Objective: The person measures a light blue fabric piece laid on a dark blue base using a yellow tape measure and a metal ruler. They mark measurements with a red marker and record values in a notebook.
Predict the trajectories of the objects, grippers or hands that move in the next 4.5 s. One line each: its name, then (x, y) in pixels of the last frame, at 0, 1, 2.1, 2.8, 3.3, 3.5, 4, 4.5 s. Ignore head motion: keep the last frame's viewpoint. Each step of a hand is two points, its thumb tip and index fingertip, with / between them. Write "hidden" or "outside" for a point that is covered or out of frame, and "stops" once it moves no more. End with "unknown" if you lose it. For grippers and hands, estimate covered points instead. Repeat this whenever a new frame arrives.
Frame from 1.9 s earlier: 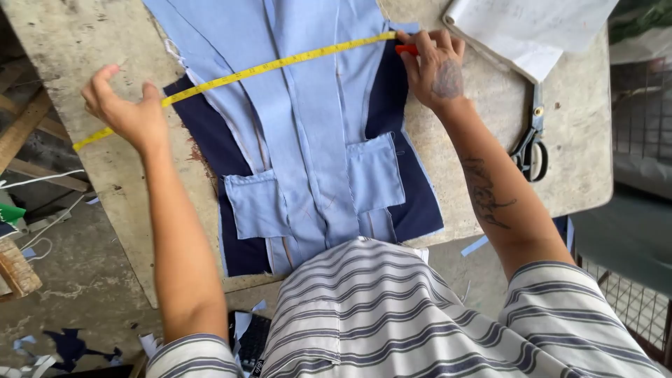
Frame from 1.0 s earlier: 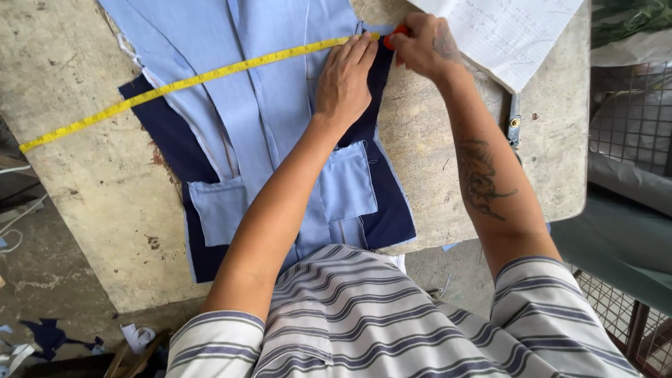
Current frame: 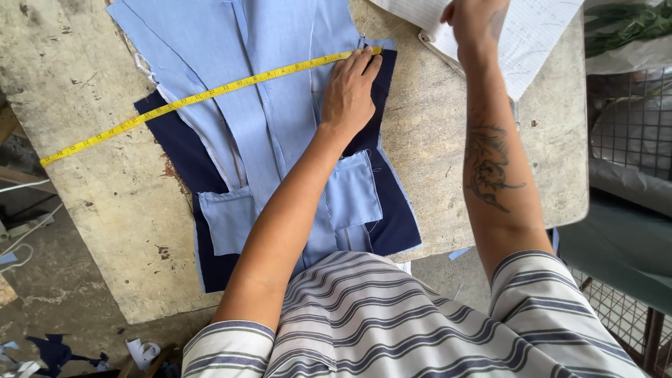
yellow tape measure: (208, 94) (217, 86) (223, 81) (224, 88) (114, 146) (78, 212) (123, 246) (164, 273)
red marking chalk: hidden (479, 90) (501, 80) (503, 81) (503, 82) (503, 84) (440, 144) (367, 213)
white notebook: (504, 38) (502, 30) (495, 34) (499, 36) (496, 37) (495, 39) (479, 76) (479, 76)
left hand: (359, 84)/(379, 56) (357, 78)/(380, 51) (357, 45)/(370, 38) (352, 47)/(363, 42) (220, 134)/(217, 128) (121, 195)/(118, 194) (126, 250)/(120, 243) (262, 240)/(262, 232)

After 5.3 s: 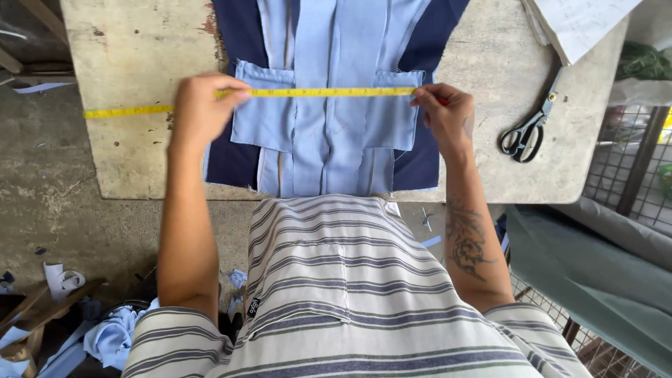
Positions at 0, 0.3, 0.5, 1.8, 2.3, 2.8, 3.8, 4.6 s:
yellow tape measure: (257, 93) (249, 67) (249, 64) (249, 65) (247, 66) (250, 68) (252, 76) (251, 75)
red marking chalk: (444, 102) (451, 86) (449, 84) hidden hidden hidden hidden hidden
left hand: (250, 93)/(251, 89) (218, 63)/(217, 64) (219, 60)/(220, 62) (233, 63)/(225, 61) (229, 65)/(229, 62) (233, 66)/(233, 68) (244, 76)/(237, 77) (235, 74)/(242, 78)
right hand: (417, 91)/(415, 94) (424, 74)/(424, 78) stops

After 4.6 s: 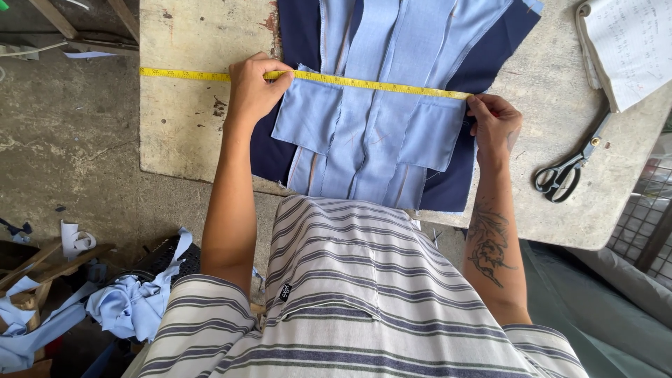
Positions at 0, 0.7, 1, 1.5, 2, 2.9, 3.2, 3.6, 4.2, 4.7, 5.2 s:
left hand: (290, 73)/(296, 78) (286, 73)/(288, 71) (286, 68)/(293, 74) (296, 72)/(294, 73) (291, 73)/(290, 70) (288, 69)/(289, 61) (277, 60)/(282, 58) (276, 73)/(281, 72) (275, 72)/(285, 71) (282, 75)/(287, 70) (285, 74)/(289, 74)
right hand: (471, 97)/(472, 99) (467, 103)/(470, 101) (469, 102)/(470, 103) (469, 101)/(470, 102) (470, 101)/(470, 103) (472, 100)/(470, 105) (475, 96)/(471, 102) (466, 104)/(465, 111) (468, 105)/(467, 108) (469, 108)/(470, 108) (467, 108)/(466, 113)

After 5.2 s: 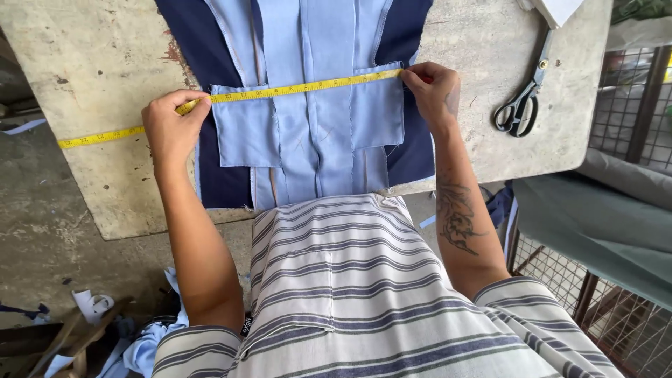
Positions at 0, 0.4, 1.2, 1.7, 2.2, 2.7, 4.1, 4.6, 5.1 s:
red marking chalk: (426, 79) (428, 79) (435, 90) (444, 77) (415, 72) (416, 76) (444, 59) (432, 79) (445, 64)
left hand: (203, 101)/(207, 99) (203, 99)/(206, 97) (392, 78)/(409, 70) (404, 76)/(411, 60) (404, 81)/(412, 59) (401, 62)/(402, 69) (395, 69)/(403, 72) (392, 71)/(403, 74) (393, 75)/(399, 74)
right hand: (403, 72)/(404, 77) (405, 72)/(406, 78) (423, 85)/(414, 77) (437, 82)/(440, 73) (414, 75)/(426, 91) (416, 79)/(425, 94) (441, 61)/(447, 80) (431, 83)/(429, 90) (441, 65)/(440, 77)

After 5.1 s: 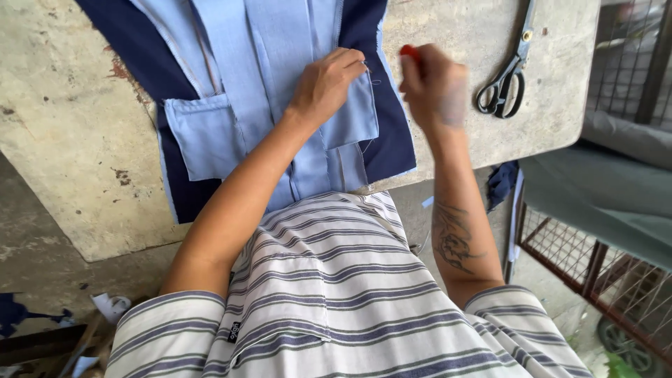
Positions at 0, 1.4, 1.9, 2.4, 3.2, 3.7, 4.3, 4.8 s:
yellow tape measure: hidden (152, 98) (152, 98) (104, 119) (47, 99) (61, 99) (64, 99) (67, 97)
red marking chalk: (410, 53) hidden hidden hidden hidden (188, 135) (157, 127) (127, 119)
left hand: (358, 67)/(364, 65) (189, 171)/(193, 168) (208, 135)/(216, 129) (114, 147)/(117, 139) (146, 119)/(130, 126) (139, 119)/(136, 119) (148, 124)/(141, 119) (150, 124)/(140, 119)
right hand: (405, 54)/(406, 67) (99, 92)/(94, 88) (61, 120)/(57, 109) (18, 127)/outside (164, 133)/(182, 134) (170, 134)/(179, 140) (166, 133)/(181, 144) (138, 124)/(132, 120)

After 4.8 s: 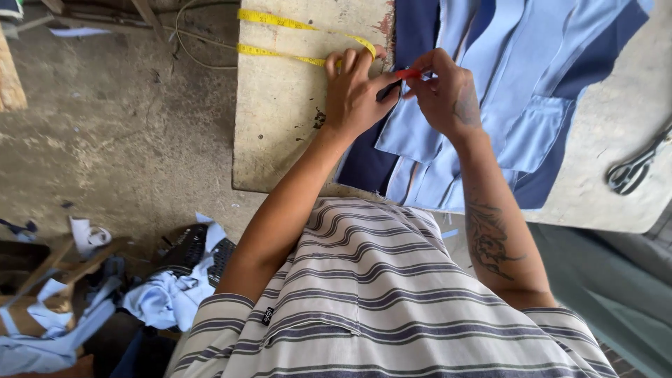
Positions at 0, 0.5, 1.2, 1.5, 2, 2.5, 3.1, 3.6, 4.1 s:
yellow tape measure: (315, 28) (322, 32) (324, 43) (326, 46) (323, 43) (258, 71) (394, 228) (506, 264) (523, 240)
red marking chalk: (408, 73) (405, 75) (399, 81) (399, 83) (487, 93) (573, 152) hidden hidden hidden
left hand: (398, 84)/(398, 77) (396, 86)/(394, 76) (395, 84)/(395, 71) (392, 88)/(397, 70) (380, 80)/(389, 68) (327, 117)/(327, 116) (351, 222)/(363, 214) (537, 277)/(545, 254) (526, 246)/(534, 241)
right hand: (412, 81)/(414, 76) (402, 78)/(413, 88) (406, 86)/(413, 108) (405, 83)/(411, 105) (490, 88)/(481, 101) (559, 173)/(571, 156) (459, 271)/(453, 276) (521, 272)/(515, 276) (580, 258)/(571, 260)

